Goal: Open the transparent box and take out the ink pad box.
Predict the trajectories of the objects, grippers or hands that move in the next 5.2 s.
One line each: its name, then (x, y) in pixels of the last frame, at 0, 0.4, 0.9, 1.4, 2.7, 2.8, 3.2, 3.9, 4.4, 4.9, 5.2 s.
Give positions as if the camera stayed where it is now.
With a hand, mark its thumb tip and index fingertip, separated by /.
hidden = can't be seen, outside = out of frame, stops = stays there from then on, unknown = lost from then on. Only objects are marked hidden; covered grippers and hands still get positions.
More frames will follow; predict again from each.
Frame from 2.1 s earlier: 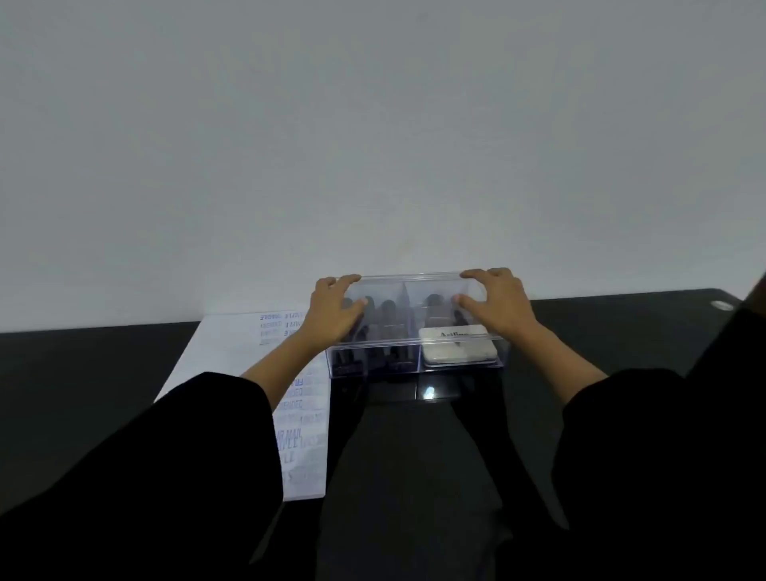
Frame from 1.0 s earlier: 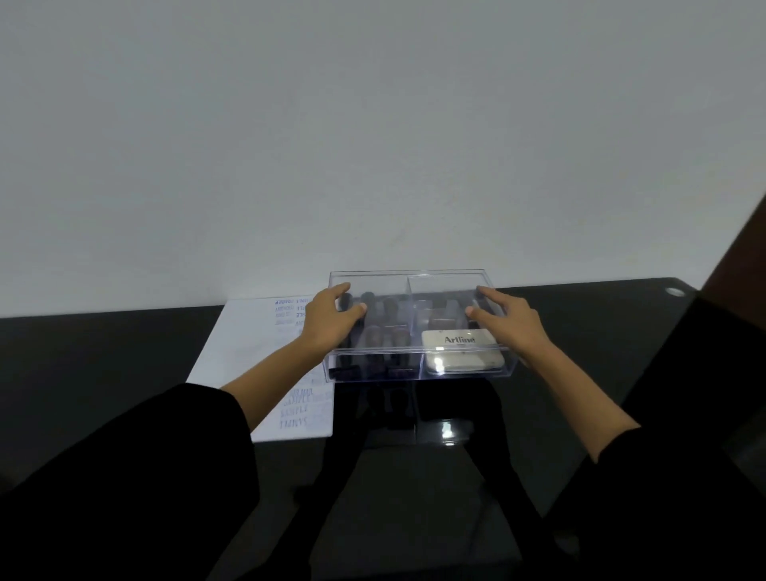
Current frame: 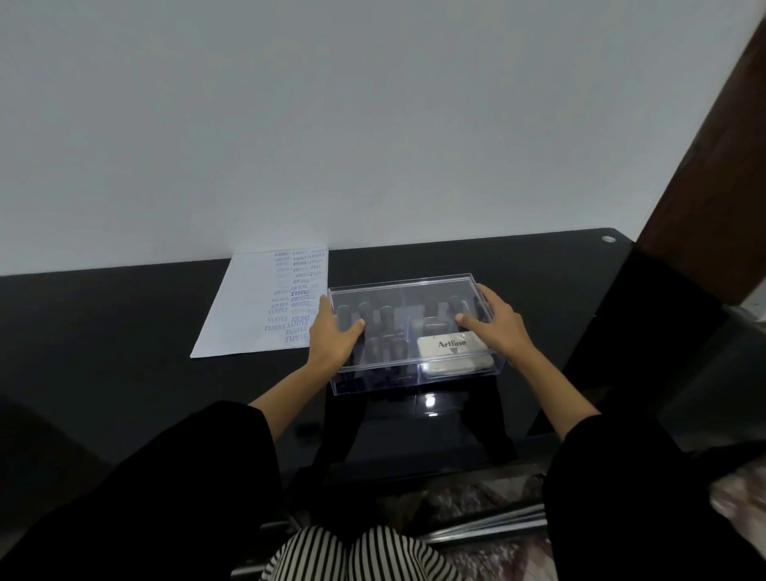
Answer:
transparent box lid: (408, 321) (409, 326) (408, 297) (390, 259) (392, 283) stops
left hand: (361, 320)/(327, 293) (363, 327)/(336, 303) (351, 290)/(336, 265) (340, 254)/(332, 235) (355, 274)/(349, 262) (354, 274)/(349, 261) (378, 262)/(388, 252) (442, 325)/(450, 325) (430, 337)/(430, 337) (431, 340)/(420, 346) (431, 346)/(423, 359)
right hand: (457, 318)/(474, 285) (456, 323)/(465, 305) (453, 283)/(463, 281) (429, 255)/(444, 255) (426, 276)/(445, 274) (431, 274)/(448, 273) (441, 267)/(445, 256) (463, 325)/(455, 317) (460, 344)/(448, 335) (460, 342)/(468, 348) (456, 344)/(470, 347)

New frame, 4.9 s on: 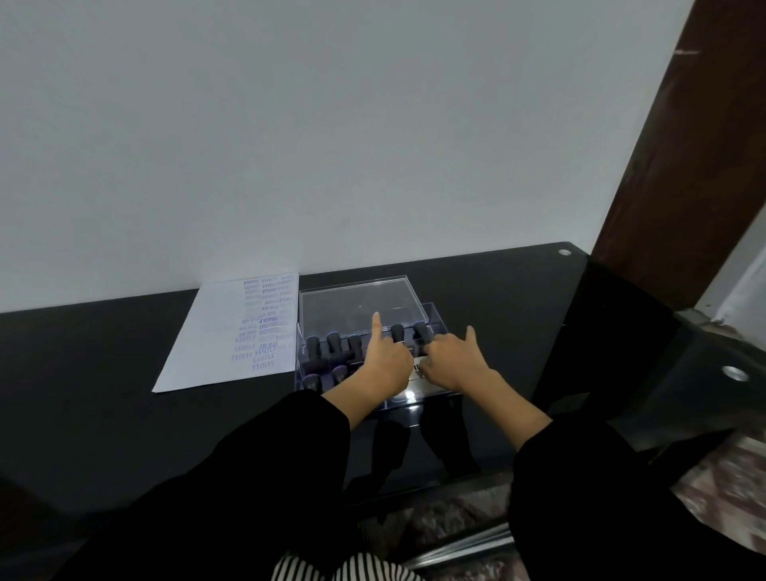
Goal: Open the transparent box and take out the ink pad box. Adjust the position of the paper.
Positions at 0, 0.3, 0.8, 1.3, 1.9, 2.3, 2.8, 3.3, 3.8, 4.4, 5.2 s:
Artline ink pad tin: (414, 375) (417, 376) (417, 363) (416, 354) (404, 388) (384, 441) (388, 444) (385, 440) (388, 434) stops
left hand: (397, 358)/(388, 365) (397, 364)/(390, 378) (408, 340)/(408, 354) (399, 350)/(396, 330) (364, 395)/(377, 371) (359, 457)/(350, 421) (368, 494)/(344, 420) (378, 494)/(345, 427) (370, 485)/(342, 422) (382, 494)/(351, 426) (312, 400)/(315, 394)
right hand: (425, 359)/(434, 364) (421, 360)/(436, 363) (427, 354)/(427, 348) (426, 344)/(422, 333) (415, 426)/(397, 358) (398, 479)/(380, 408) (403, 478)/(386, 414) (394, 417)/(386, 410) (394, 388)/(395, 371) (401, 381)/(393, 372) (379, 351)/(362, 341)

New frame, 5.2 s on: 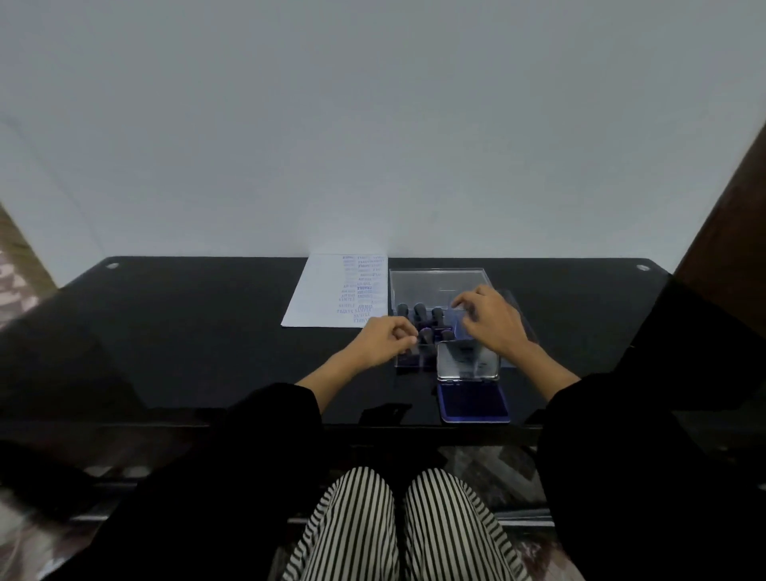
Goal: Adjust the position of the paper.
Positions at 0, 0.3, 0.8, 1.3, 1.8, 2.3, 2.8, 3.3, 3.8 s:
white paper with blue stamp marks: (341, 289) (341, 289) (341, 289) (341, 293) (343, 295) (344, 293) (335, 261) (329, 226) (332, 230)
left hand: (414, 339)/(414, 337) (367, 287)/(373, 286) (315, 265)/(317, 263) (313, 283)/(305, 274) (308, 282)/(299, 285) (309, 279)/(305, 272) (298, 253)/(292, 243) (293, 239)/(287, 226) (289, 242)/(285, 234)
right hand: (468, 313)/(454, 304) (420, 292)/(409, 285) (370, 279)/(366, 266) (367, 287)/(373, 282) (368, 290)/(375, 292) (367, 290)/(377, 289) (367, 268)/(373, 259) (367, 244)/(369, 230) (380, 259)/(372, 249)

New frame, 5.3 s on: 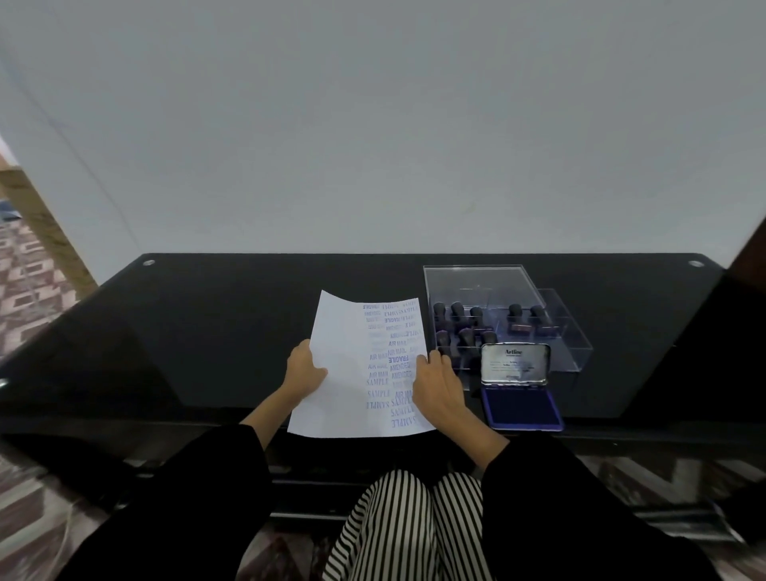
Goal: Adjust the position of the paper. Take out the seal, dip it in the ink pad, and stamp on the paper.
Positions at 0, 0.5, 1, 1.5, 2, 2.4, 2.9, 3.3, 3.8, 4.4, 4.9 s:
black rubber stamp with purple top: (490, 339) (490, 339) (490, 339) (490, 339) (490, 339) (486, 338) (496, 319) (515, 308) (520, 378) (514, 403) (510, 402)
left hand: (321, 370)/(313, 351) (327, 367)/(314, 337) (412, 335)/(408, 311) (475, 353)/(467, 304) (477, 358)/(473, 312) (475, 357)/(472, 312) (474, 358)/(474, 307) (485, 353)/(485, 300) (491, 427)/(486, 370) (501, 438)/(476, 382) (508, 430)/(480, 386)
right hand: (423, 374)/(421, 361) (422, 384)/(426, 365) (443, 340)/(440, 326) (495, 322)/(493, 323) (488, 330)/(493, 327) (479, 338)/(486, 329) (487, 323)/(487, 311) (506, 304)/(503, 287) (510, 375)/(505, 357) (505, 401)/(501, 377) (510, 397)/(499, 372)

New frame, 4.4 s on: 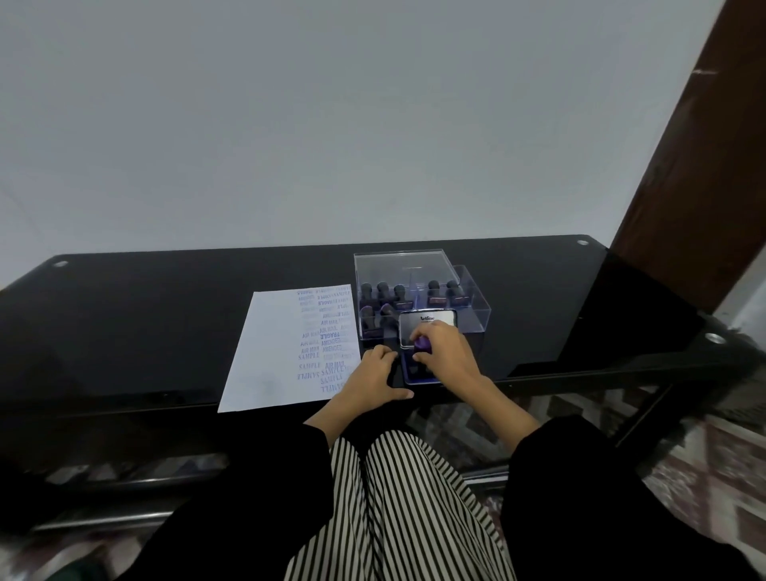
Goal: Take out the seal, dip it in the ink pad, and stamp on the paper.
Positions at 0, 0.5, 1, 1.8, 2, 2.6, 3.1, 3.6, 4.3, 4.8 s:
right hand: (415, 355)/(412, 336) (420, 352)/(411, 333) (420, 353)/(411, 337) (420, 357)/(412, 337) (419, 356)/(411, 338) (419, 358)/(412, 344) (410, 345)/(410, 337) (417, 351)/(417, 353) stops

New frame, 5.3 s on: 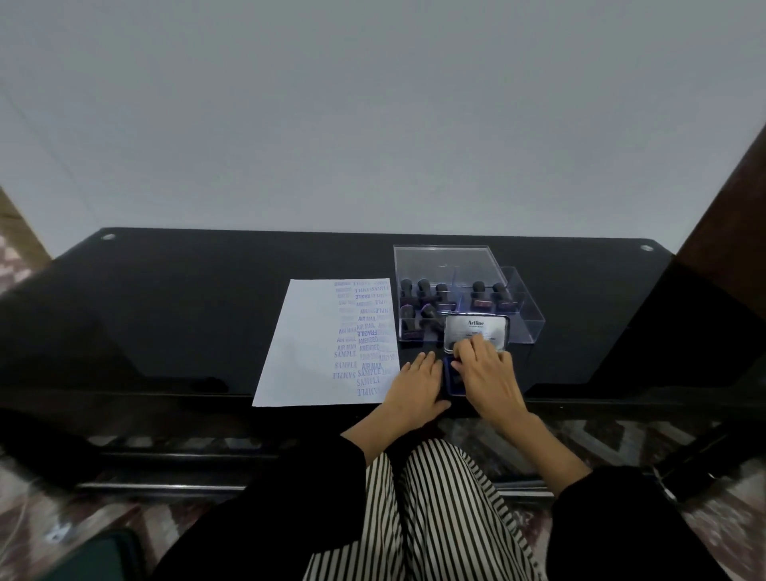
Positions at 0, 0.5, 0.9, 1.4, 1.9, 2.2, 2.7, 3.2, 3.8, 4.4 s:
black rubber stamp with purple top: hidden (396, 320) (338, 258) (324, 264) (325, 270) (324, 270) stops
left hand: (450, 397)/(439, 352) (331, 322)/(340, 304) (307, 281)/(309, 266) (319, 287)/(308, 272) (320, 295)/(307, 276) stops
right hand: (459, 365)/(462, 363) (389, 308)/(390, 303) (331, 247)/(332, 246) (315, 257)/(318, 255) (316, 263)/(318, 261) (314, 263)/(318, 261) (313, 268)/(317, 266) stops

